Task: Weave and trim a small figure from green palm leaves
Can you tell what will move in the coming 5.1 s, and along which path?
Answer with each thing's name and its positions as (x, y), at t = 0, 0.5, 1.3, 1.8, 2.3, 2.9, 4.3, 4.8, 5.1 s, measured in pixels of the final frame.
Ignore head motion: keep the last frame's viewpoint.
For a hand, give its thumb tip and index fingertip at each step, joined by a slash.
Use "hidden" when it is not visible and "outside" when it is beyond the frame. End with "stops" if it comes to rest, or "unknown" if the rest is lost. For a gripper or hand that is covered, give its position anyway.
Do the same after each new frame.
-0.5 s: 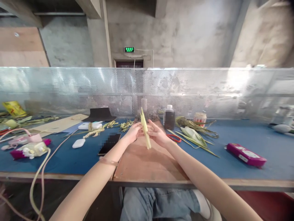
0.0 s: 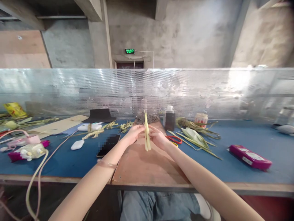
left hand: (146, 128)/(146, 128) (148, 132)/(146, 130) (149, 133)/(147, 130) (148, 133)/(148, 131) (149, 133)/(149, 131) (152, 136)/(152, 131) (153, 136)/(152, 128) (153, 134)/(152, 122) (152, 134)/(153, 132)
right hand: (150, 136)/(147, 126) (148, 138)/(144, 129) (148, 136)/(145, 129) (148, 135)/(145, 124) (150, 134)/(147, 124) (149, 129)/(152, 130) (151, 130)/(154, 124) (153, 128)/(155, 119) (153, 128)/(157, 116)

